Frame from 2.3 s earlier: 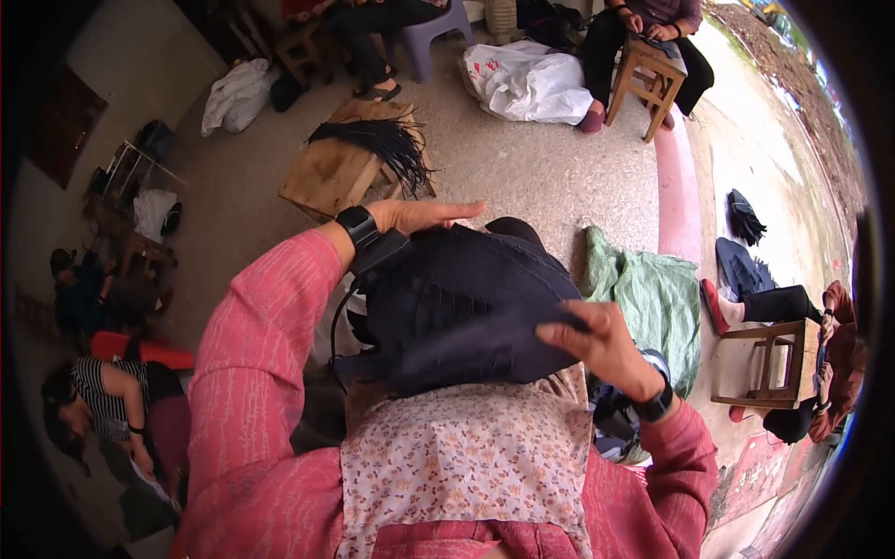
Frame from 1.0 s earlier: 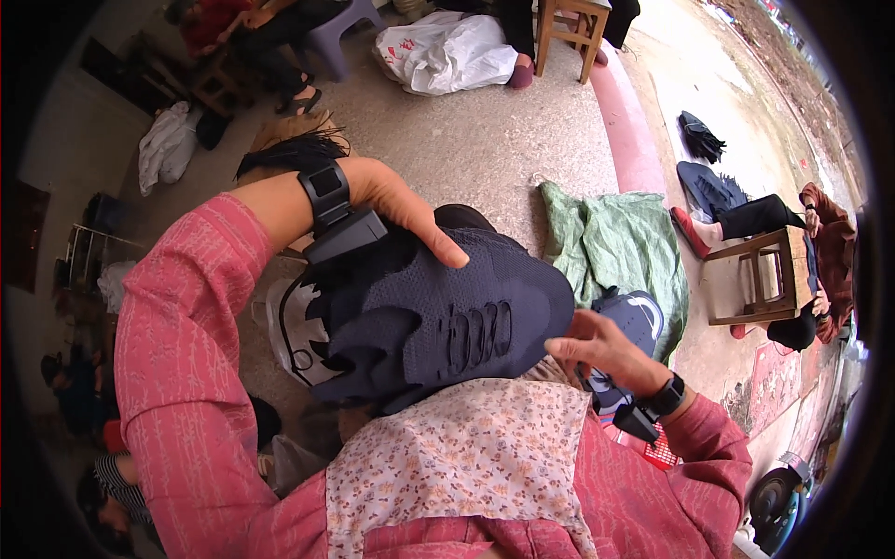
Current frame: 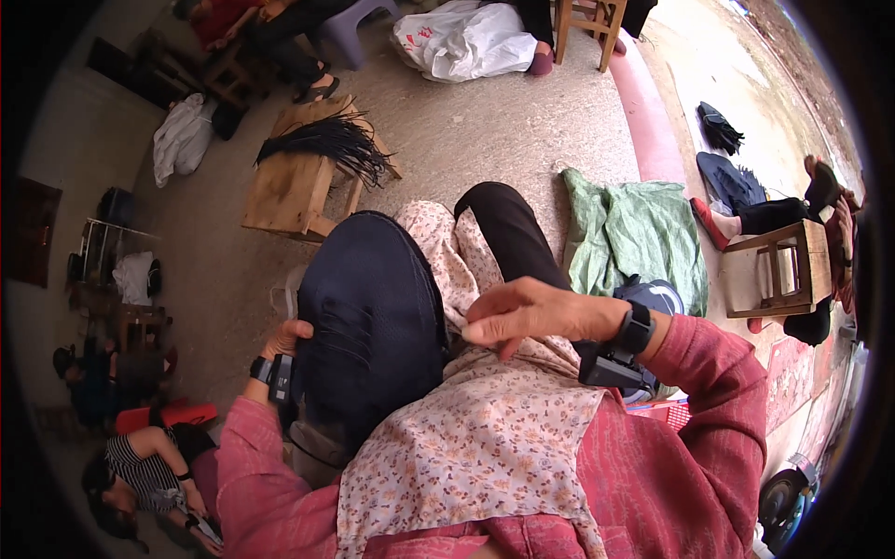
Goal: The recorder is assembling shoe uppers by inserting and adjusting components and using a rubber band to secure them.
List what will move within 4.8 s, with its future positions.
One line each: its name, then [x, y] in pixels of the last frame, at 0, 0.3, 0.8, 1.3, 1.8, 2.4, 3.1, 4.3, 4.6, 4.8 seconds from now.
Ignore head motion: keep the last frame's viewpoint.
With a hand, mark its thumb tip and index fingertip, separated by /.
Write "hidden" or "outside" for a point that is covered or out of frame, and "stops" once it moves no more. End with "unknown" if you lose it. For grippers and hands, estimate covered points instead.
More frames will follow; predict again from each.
stack of navy shoe uppers: [386, 322] [366, 327] [361, 336] [361, 336] [364, 332] [366, 294] [415, 290] [499, 315] [471, 314] [460, 308]
single navy shoe upper: hidden hidden [416, 284] [415, 264] [415, 264] hidden hidden hidden hidden hidden
right hand: [473, 329]/[476, 321] [476, 352]/[460, 299] [465, 332]/[448, 326] [442, 298]/[440, 265] [414, 368]/[415, 301] [408, 273]/[410, 271] [461, 269]/[460, 260] [560, 311]/[527, 259] [513, 306]/[523, 234] [503, 305]/[507, 244]

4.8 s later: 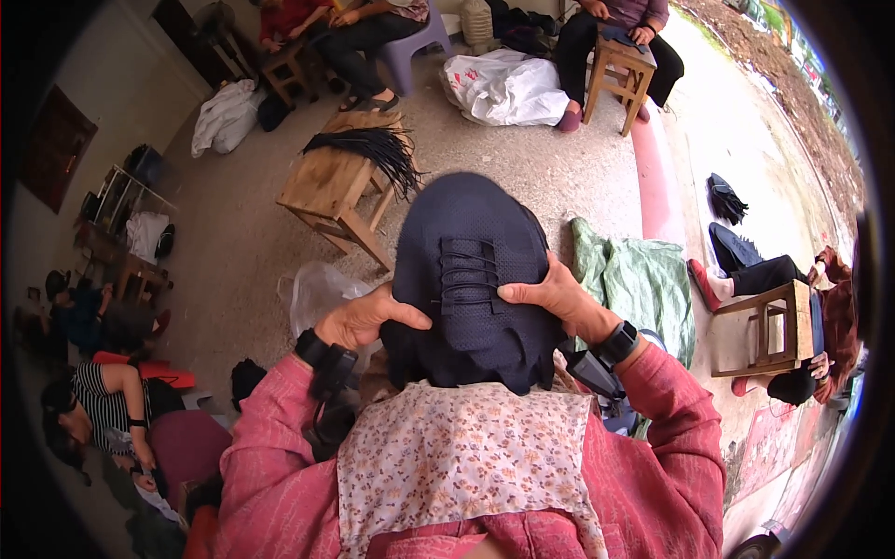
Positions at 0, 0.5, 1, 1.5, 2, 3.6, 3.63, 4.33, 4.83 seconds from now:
stack of navy shoe uppers: [471, 279] [464, 280] [469, 269] [491, 271] [483, 271] [475, 257] stops
pale rubber band: hidden hidden hidden hidden hidden [456, 166] [456, 165] [499, 148] [489, 166]
left hand: [424, 322]/[448, 285] [413, 229]/[456, 255] [456, 294]/[467, 256] [466, 284]/[472, 255] [456, 307]/[457, 258] [441, 146]/[460, 131] [443, 146]/[462, 132] [460, 136]/[476, 119] [455, 129]/[452, 160]
right hand: [505, 294]/[515, 255] [503, 252]/[515, 188] [482, 340]/[474, 245] [552, 210]/[526, 219] [549, 217]/[523, 206] [486, 153]/[472, 150] [490, 149]/[473, 144] [540, 134]/[542, 154] [526, 134]/[544, 181]

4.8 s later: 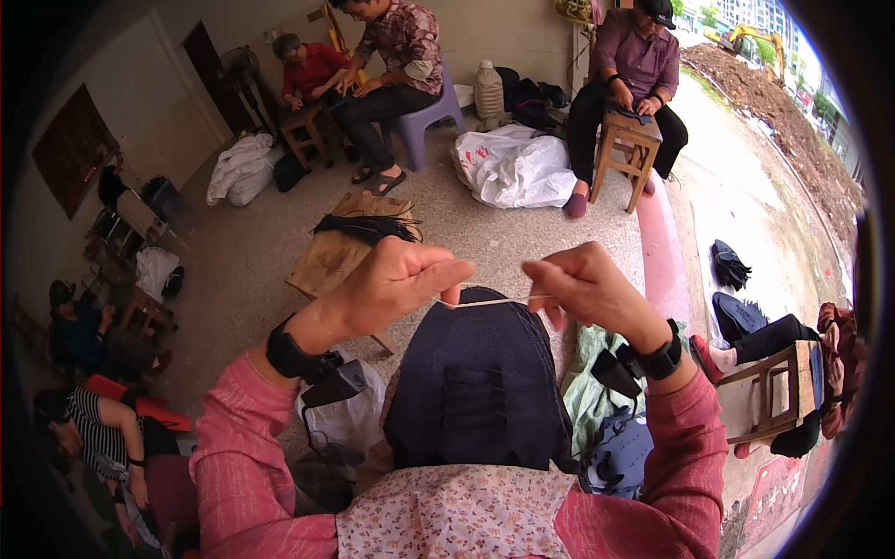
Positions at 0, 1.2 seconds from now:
pale rubber band: [492, 300] [486, 330]
left hand: [461, 265]/[456, 293] [470, 338]/[475, 320]
right hand: [531, 266]/[546, 312] [499, 345]/[493, 317]

